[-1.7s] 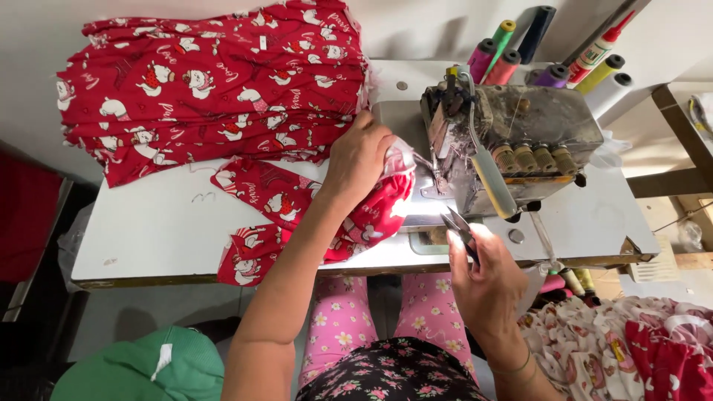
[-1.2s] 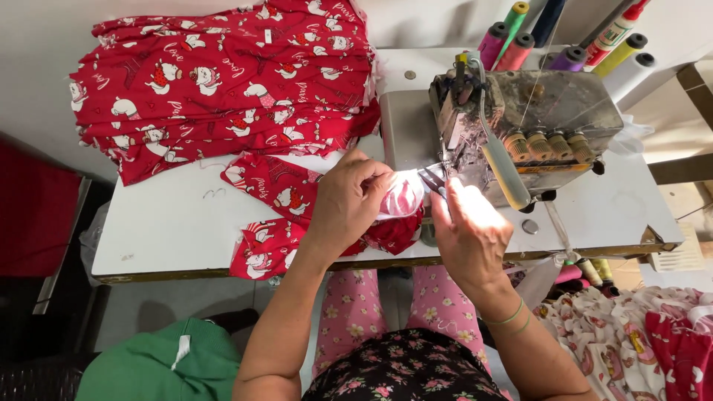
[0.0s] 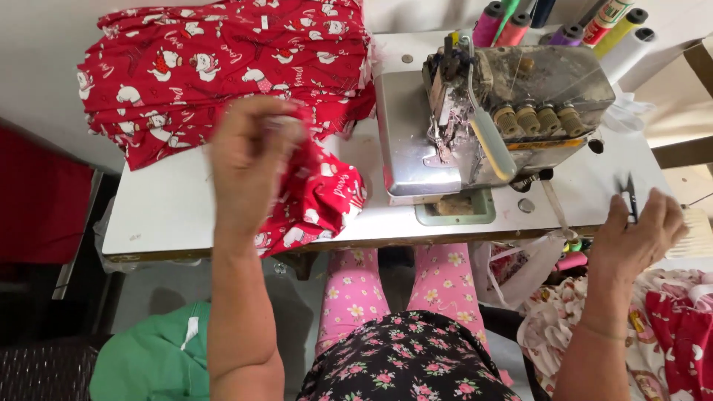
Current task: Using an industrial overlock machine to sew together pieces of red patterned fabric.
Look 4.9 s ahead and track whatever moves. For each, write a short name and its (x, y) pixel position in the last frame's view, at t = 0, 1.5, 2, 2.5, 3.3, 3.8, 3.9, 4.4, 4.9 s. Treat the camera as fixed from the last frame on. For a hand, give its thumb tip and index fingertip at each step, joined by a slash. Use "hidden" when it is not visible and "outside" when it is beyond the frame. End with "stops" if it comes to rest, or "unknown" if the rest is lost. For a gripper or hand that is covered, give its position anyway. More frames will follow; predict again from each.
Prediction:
red patterned fabric piece with white elastic: (312, 189) (688, 327) stops
blue-handled thread snips: (629, 200) (645, 201) stops
metal presser foot arm: (432, 125) (432, 125) (433, 123) (428, 121) (428, 121) (403, 97) (400, 91) stops
left hand: (292, 126)/(284, 111) (428, 164)/(428, 156) (429, 155)/(440, 161) (423, 153)/(432, 155) (424, 150)/(432, 154) (373, 140)/(388, 120) (398, 137)/(404, 116) (386, 122)/(391, 131) (400, 126)/(406, 133)

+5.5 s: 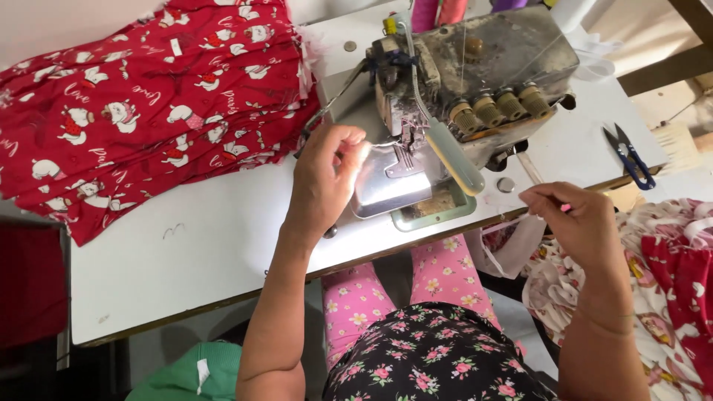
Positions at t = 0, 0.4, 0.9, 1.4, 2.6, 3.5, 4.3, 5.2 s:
blue-handled thread snips: (629, 157) (629, 157) (618, 146) (537, 193) (435, 204) (416, 179) (413, 180) (404, 176)
left hand: (361, 148)/(359, 147) (398, 145)/(404, 140) (380, 144)/(393, 157) (377, 152)/(380, 147) (375, 138)/(381, 137) (373, 136)/(375, 140) (374, 137)/(379, 138) (373, 142)/(375, 140)
right hand: (528, 200)/(525, 193) (628, 164)/(631, 154) (605, 151)/(631, 148) (528, 196)/(539, 192) (416, 210)/(425, 189) (402, 188)/(418, 175) (400, 179)/(413, 170) (390, 168)/(402, 160)

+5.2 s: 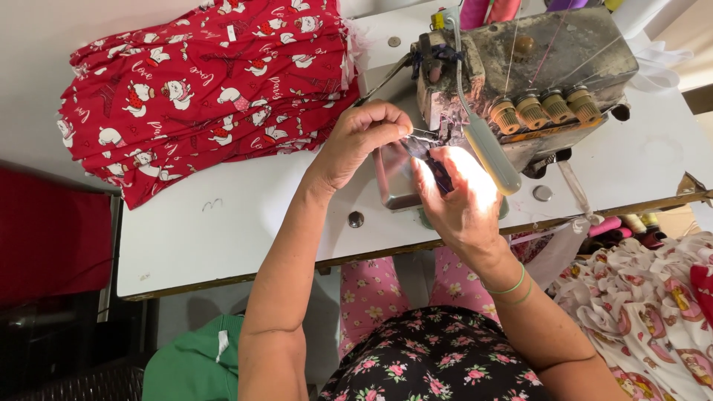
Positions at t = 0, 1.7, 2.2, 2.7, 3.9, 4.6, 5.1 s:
blue-handled thread snips: (435, 169) (416, 266) (635, 171) hidden hidden hidden hidden
white sewing thread: hidden hidden hidden (541, 98) (471, 112) (480, 101) (488, 106)
left hand: (407, 131)/(409, 130) (413, 134)/(420, 133) (405, 143)/(410, 146) (400, 134)/(384, 159) (428, 142)/(424, 133) (426, 141)/(426, 145) (419, 141)/(411, 154)
right hand: (421, 159)/(434, 153) (410, 274)/(409, 258) (625, 163)/(641, 165) (590, 109)/(593, 109) (490, 60)/(478, 72) (536, 33)/(527, 45) (560, 28)/(551, 42)

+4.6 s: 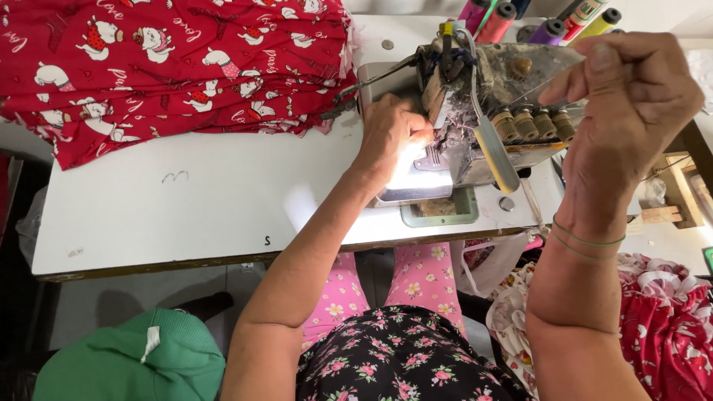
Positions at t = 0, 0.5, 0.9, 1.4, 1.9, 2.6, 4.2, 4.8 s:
white sewing thread: (526, 94) (530, 96) (536, 93) (535, 93) (547, 89) (577, 75) hidden hidden
left hand: (430, 137)/(430, 140) (433, 132)/(425, 143) (434, 132)/(435, 139) (436, 138)/(433, 133) (433, 136)/(421, 147) (436, 131)/(435, 136) (430, 134)/(436, 135) (439, 140)/(422, 158)
right hand: (596, 38)/(580, 49) (627, 35)/(609, 47) (640, 37)/(622, 39) (641, 32)/(621, 40) (710, 33)/(681, 38) outside unknown

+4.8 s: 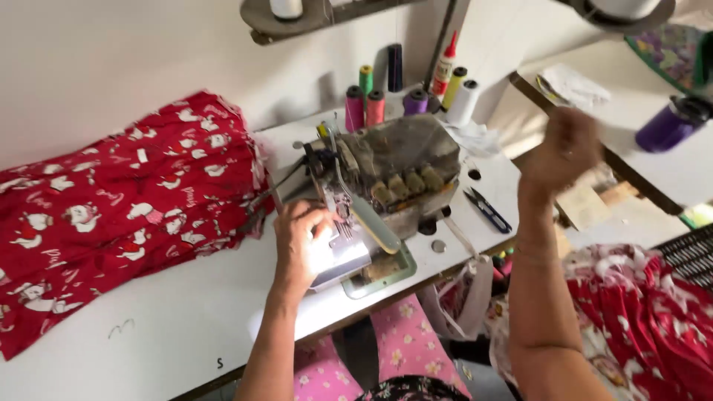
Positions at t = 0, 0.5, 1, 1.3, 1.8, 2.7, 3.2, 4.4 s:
metal tweezers: hidden hidden hidden (402, 277) (373, 215) (368, 213) (365, 208) (522, 231)
white sewing thread: hidden (489, 41) (417, 146) (417, 146) (417, 146) (409, 154) (415, 150) (418, 149)
left hand: (326, 221)/(316, 241) (320, 216)/(330, 221) (316, 216)/(325, 220) (327, 216)/(333, 218) (326, 215)/(334, 216) (322, 214)/(332, 216) (322, 215)/(330, 217) (330, 218)/(328, 222)
right hand: (560, 110)/(556, 108) (554, 12)/(604, 10) (432, 260)/(438, 244) (422, 292)/(412, 278) (400, 228)/(399, 224) (386, 231)/(385, 231) (385, 231)/(385, 224) (522, 247)/(523, 246)

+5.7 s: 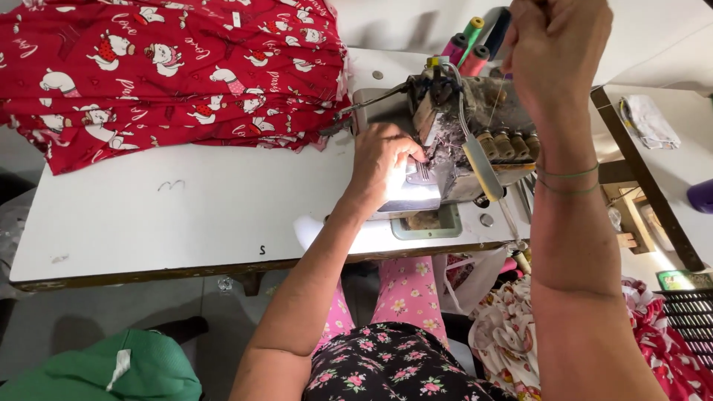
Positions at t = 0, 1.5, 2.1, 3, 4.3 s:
metal tweezers: (525, 200) (525, 200) (525, 200) (550, 197) (456, 168)
white sewing thread: (497, 100) (444, 157) (428, 154) (424, 154) (429, 151)
left hand: (412, 154)/(420, 155) (430, 153)/(429, 153) (422, 152)/(425, 149) (433, 153)/(430, 148) (422, 152)/(424, 152)
right hand: (520, 9)/(512, 56) (445, 194)/(443, 176) (434, 172)/(437, 151) (562, 223)/(562, 225) (481, 192)/(475, 193)

